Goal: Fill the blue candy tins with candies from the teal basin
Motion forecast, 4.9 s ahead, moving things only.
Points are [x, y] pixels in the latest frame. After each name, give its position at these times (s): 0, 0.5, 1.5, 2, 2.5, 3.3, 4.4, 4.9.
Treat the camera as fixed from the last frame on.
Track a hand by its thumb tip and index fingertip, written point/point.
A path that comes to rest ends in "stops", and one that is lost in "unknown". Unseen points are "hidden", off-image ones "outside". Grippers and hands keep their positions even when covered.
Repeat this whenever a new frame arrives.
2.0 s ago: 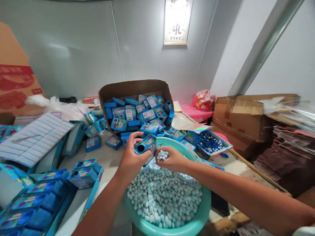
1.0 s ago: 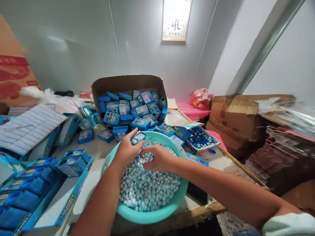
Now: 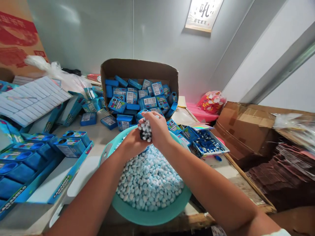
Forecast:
blue candy tin: [144, 136] [145, 136] [148, 138] [147, 137] [146, 137] [144, 140] [144, 140] [142, 144]
handful of pale blue candies: [146, 130] [149, 130] [147, 137] hidden hidden hidden hidden hidden
handful of pale blue candies: hidden hidden hidden hidden hidden hidden [161, 127] [148, 127]
right hand: [142, 112]/[147, 118] [145, 113]/[150, 120] [149, 110]/[147, 127] unknown

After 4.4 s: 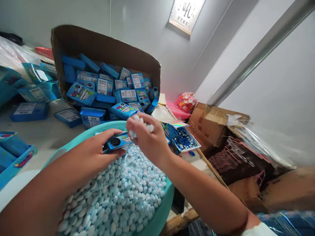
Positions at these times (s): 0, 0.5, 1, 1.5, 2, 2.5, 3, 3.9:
blue candy tin: [118, 143] [115, 147] [115, 148] [115, 147] [115, 147] [114, 146] [111, 145] [112, 148]
handful of pale blue candies: [139, 126] [122, 126] [121, 130] [122, 130] [119, 132] [121, 132] [125, 131] [121, 136]
left hand: [128, 146]/[126, 134] [125, 149]/[127, 138] [127, 148]/[126, 138] [126, 148]/[129, 135] [126, 146]/[127, 133] [123, 148]/[122, 134] [125, 147]/[122, 132] [120, 151]/[120, 152]
right hand: [127, 120]/[132, 132] [121, 104]/[120, 114] [117, 109]/[117, 118] [121, 108]/[120, 119] [121, 108]/[120, 118] [123, 107]/[121, 117] [124, 104]/[120, 116] [128, 99]/[116, 116]

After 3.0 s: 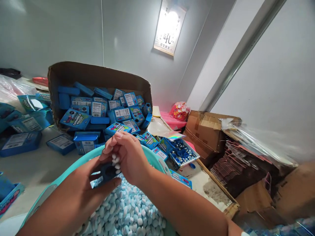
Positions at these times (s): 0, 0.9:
handful of pale blue candies: [116, 162] [112, 169]
left hand: [119, 174]/[116, 157] [115, 179]/[115, 179]

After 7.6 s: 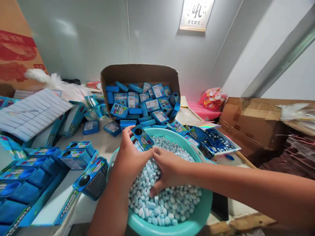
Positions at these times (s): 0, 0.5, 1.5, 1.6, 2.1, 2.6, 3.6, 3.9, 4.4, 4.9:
blue candy tin: [142, 140] [137, 136] [151, 151] stops
handful of pale blue candies: hidden [153, 150] [154, 124] [155, 124] [156, 122] [158, 128] [155, 133] [154, 132] [156, 127] [155, 126]
left hand: [154, 146]/[135, 126] [150, 141]/[129, 122] [151, 159]/[155, 136] [152, 158]/[155, 135] [158, 151]/[157, 137] [157, 149]/[153, 134] [151, 142]/[147, 147] [155, 145]/[153, 144] [154, 142]/[150, 143] [159, 149]/[157, 143]
right hand: [153, 195]/[145, 154] [154, 158]/[149, 150] [144, 113]/[149, 112] [146, 112]/[150, 113] [150, 111]/[152, 114] [150, 112]/[154, 117] [148, 116]/[150, 120] [148, 115]/[151, 121] [153, 108]/[154, 126] [155, 105]/[148, 124]

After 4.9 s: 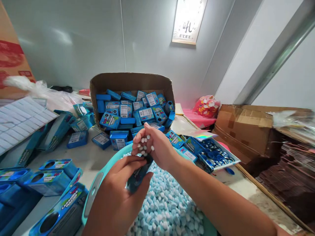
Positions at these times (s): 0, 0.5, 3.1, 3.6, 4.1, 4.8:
blue candy tin: [139, 173] [137, 169] [117, 160] hidden hidden [139, 170]
handful of pale blue candies: hidden hidden hidden hidden [146, 138] [144, 145]
left hand: [150, 172]/[148, 163] [145, 167]/[132, 157] [129, 154]/[111, 151] unknown
right hand: [143, 120]/[137, 141] [135, 124]/[132, 142] unknown

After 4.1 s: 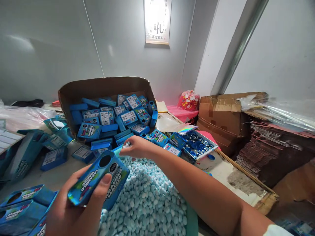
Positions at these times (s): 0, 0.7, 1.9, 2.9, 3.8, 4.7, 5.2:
blue candy tin: hidden [120, 179] [116, 179] [117, 182] [117, 191] [102, 173] [94, 175]
handful of pale blue candies: [127, 144] [121, 153] [122, 158] [117, 166] hidden hidden hidden
right hand: [118, 154]/[126, 155] [109, 143]/[113, 144] [110, 139]/[114, 149] [105, 145]/[112, 153] [98, 156]/[103, 167] [112, 148]/[102, 147] [105, 145]/[103, 148]

